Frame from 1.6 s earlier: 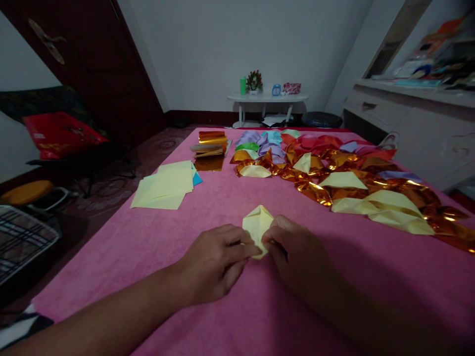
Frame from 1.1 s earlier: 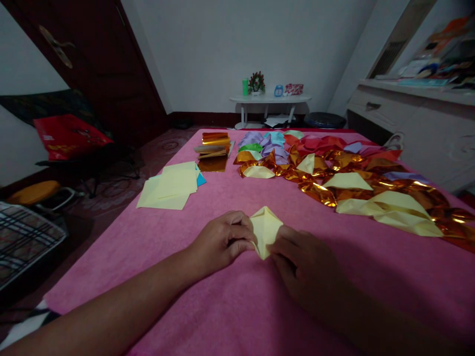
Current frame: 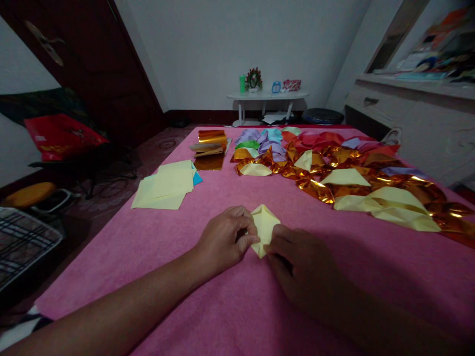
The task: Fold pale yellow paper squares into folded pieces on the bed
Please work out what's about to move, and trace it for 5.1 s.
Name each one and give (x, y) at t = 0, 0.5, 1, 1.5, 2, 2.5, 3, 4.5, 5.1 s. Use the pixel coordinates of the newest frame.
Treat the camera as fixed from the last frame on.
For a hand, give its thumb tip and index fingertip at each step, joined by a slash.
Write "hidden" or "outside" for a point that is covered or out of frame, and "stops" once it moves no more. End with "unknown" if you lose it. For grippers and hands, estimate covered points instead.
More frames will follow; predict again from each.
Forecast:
folded pale yellow paper piece: (264, 229) (263, 228) (262, 228) (262, 228) (262, 229) (266, 228) (265, 228) (261, 218) (260, 208)
left hand: (258, 238)/(253, 241) (259, 238)/(256, 231) (260, 240)/(259, 215) (260, 233)/(259, 215) (249, 220)/(257, 205) (252, 236)/(258, 231) (252, 244)/(265, 238) (247, 220)/(244, 213) (252, 199)/(252, 208)
right hand: (273, 253)/(269, 262) (273, 253)/(269, 261) (266, 259)/(257, 255) (269, 255)/(258, 255) (289, 235)/(280, 241) (296, 237)/(284, 240) (291, 238)/(281, 238) (277, 218)/(279, 215) (270, 206)/(272, 220)

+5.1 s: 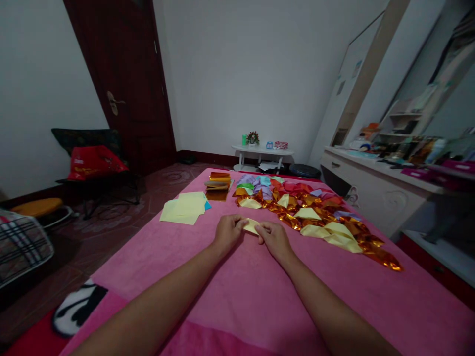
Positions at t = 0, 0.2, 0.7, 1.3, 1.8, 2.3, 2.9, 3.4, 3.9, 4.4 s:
left hand: (247, 220)/(247, 228) (247, 221)/(243, 227) (243, 215)/(238, 227) (250, 221)/(244, 234) (253, 223)/(255, 217) (255, 228)/(257, 219) (245, 221)/(251, 220) (244, 223)/(251, 219) (244, 218)/(246, 225) (246, 220)/(244, 230)
right hand: (258, 225)/(259, 235) (260, 226)/(260, 236) (264, 219)/(271, 235) (255, 227)/(264, 239) (265, 217)/(265, 228) (265, 218)/(266, 230) (258, 221)/(259, 221) (257, 226)/(257, 223) (264, 222)/(261, 228) (263, 223)/(262, 230)

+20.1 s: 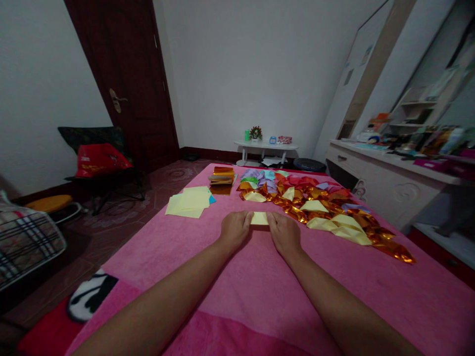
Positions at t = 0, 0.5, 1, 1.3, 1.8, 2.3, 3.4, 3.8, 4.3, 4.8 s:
folded pale yellow paper piece: (259, 219) (261, 201) (260, 206) stops
pale yellow paper square: (194, 199) (194, 199) (195, 197) (195, 198) (197, 201) (262, 251) (257, 236) (256, 220) (260, 222) (260, 224)
left hand: (251, 213)/(249, 223) (223, 203)/(224, 201) (197, 208)/(196, 195) (197, 209)/(199, 201) (197, 198)/(199, 201) (250, 272)/(257, 263) (253, 244)/(252, 241) (250, 219)/(251, 230) (248, 216)/(248, 226) (246, 218)/(246, 221)
right hand: (270, 214)/(269, 224) (271, 199)/(270, 195) (268, 201)/(266, 196) (266, 203)/(262, 197) (267, 203)/(263, 195) (268, 257)/(261, 249) (268, 235)/(273, 239) (270, 217)/(273, 228) (272, 217)/(272, 225) (273, 216)/(274, 224)

